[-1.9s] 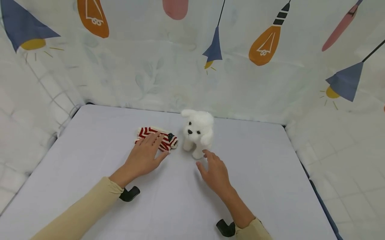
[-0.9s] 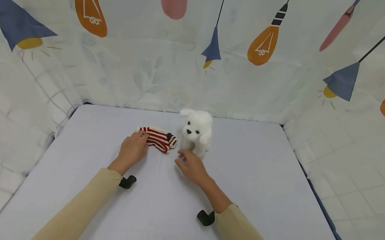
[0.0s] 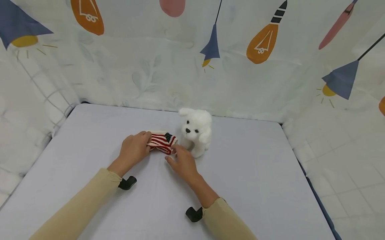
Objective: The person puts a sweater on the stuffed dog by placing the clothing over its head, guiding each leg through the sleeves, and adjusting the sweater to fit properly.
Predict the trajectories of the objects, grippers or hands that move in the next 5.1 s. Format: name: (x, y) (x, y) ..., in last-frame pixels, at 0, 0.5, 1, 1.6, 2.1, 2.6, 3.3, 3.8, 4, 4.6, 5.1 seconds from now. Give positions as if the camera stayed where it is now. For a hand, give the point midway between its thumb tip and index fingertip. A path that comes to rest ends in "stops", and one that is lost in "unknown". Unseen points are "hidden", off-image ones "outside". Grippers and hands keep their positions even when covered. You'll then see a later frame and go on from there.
red and white striped sweater: (159, 141) (157, 150) (163, 149) (166, 150) (171, 149) (176, 157) (177, 157) (179, 156) (181, 155) (190, 144) (191, 136)
left hand: (141, 145) (140, 146) (139, 143) (143, 146) (146, 153) (150, 142) (171, 145) (172, 145) (175, 143) (181, 133) (183, 125)
right hand: (161, 154) (164, 151) (165, 149) (161, 152) (176, 141) (174, 143) (175, 147) (175, 147) (178, 145) (190, 144) (194, 132)

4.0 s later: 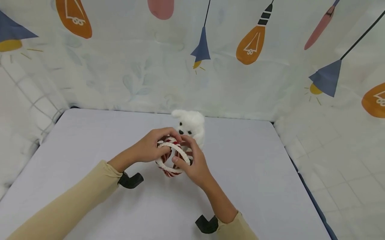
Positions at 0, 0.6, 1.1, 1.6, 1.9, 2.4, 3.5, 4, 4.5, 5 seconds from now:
red and white striped sweater: (173, 157) (182, 145) (184, 138) (187, 132) (189, 130) (191, 130) (192, 136) stops
white stuffed dog: (190, 129) (190, 129) (190, 129) (190, 129) (185, 135) (187, 135) stops
left hand: (168, 145) (174, 134) (175, 127) (180, 117) (182, 112) (181, 112) (177, 124) (183, 120) stops
right hand: (170, 147) (182, 145) (186, 134) (189, 125) (193, 120) (198, 119) (197, 128) (196, 121) (196, 121) (199, 124)

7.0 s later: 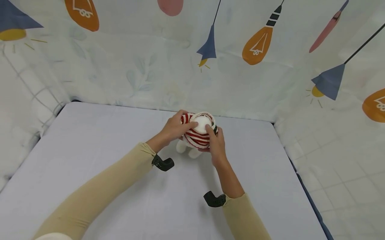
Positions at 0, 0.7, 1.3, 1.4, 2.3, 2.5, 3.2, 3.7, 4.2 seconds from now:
red and white striped sweater: (197, 133) (196, 134) (197, 132) (196, 132) (199, 127) (200, 126) (200, 125) (200, 127) (204, 126)
left hand: (187, 118) (184, 123) (184, 134) (185, 138) (185, 135) (185, 133) (186, 119) (187, 123) (191, 117)
right hand: (202, 125) (201, 131) (204, 132) (203, 132) (202, 137) (203, 136) (204, 130) (204, 134) (209, 129)

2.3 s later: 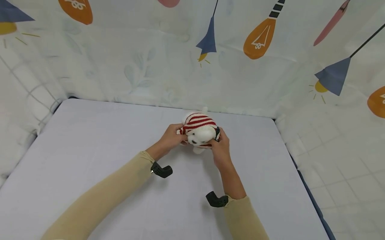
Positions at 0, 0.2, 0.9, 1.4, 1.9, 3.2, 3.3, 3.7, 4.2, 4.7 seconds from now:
red and white striped sweater: (199, 125) (199, 124) (199, 123) (200, 124) (203, 124) (199, 135) (199, 135) (197, 142) (204, 145) (206, 145)
left hand: (185, 133) (184, 131) (186, 116) (186, 120) (190, 114) (187, 122) (186, 123) (186, 125) (194, 118) (201, 135)
right hand: (202, 134) (202, 133) (204, 127) (204, 132) (209, 127) (209, 127) (209, 127) (209, 130) (208, 127) (207, 128)

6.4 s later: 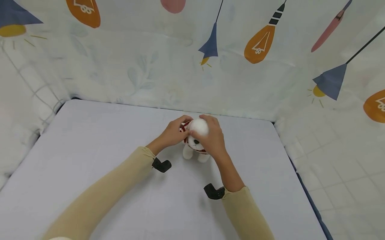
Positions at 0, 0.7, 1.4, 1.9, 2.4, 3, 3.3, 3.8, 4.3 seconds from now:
red and white striped sweater: (188, 135) (193, 141) (193, 140) (194, 140) (195, 143) (199, 142) (201, 146) (204, 142) (203, 138)
white stuffed dog: (197, 138) (202, 137) (202, 140) (204, 138) (202, 138) (205, 139) (205, 142) (205, 141) (204, 137)
left hand: (187, 125) (185, 130) (185, 128) (187, 127) (185, 129) (189, 139) (193, 145) (194, 143) (193, 138)
right hand: (190, 123) (203, 122) (200, 125) (202, 123) (199, 122) (207, 118) (208, 119) (216, 119) (203, 141)

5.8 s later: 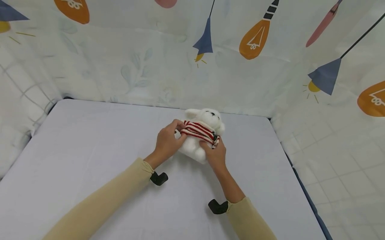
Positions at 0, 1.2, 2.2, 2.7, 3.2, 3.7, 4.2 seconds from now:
red and white striped sweater: (199, 133) (196, 137) (198, 135) (196, 135) (196, 140) (197, 142) (195, 145)
white stuffed dog: (202, 134) (203, 133) (200, 129) (196, 128) (191, 126) stops
left hand: (178, 130) (171, 148) (190, 138) (195, 140) (194, 141) (193, 141) (190, 146)
right hand: (199, 139) (201, 138) (199, 130) (194, 133) (193, 139) (195, 142) (191, 146)

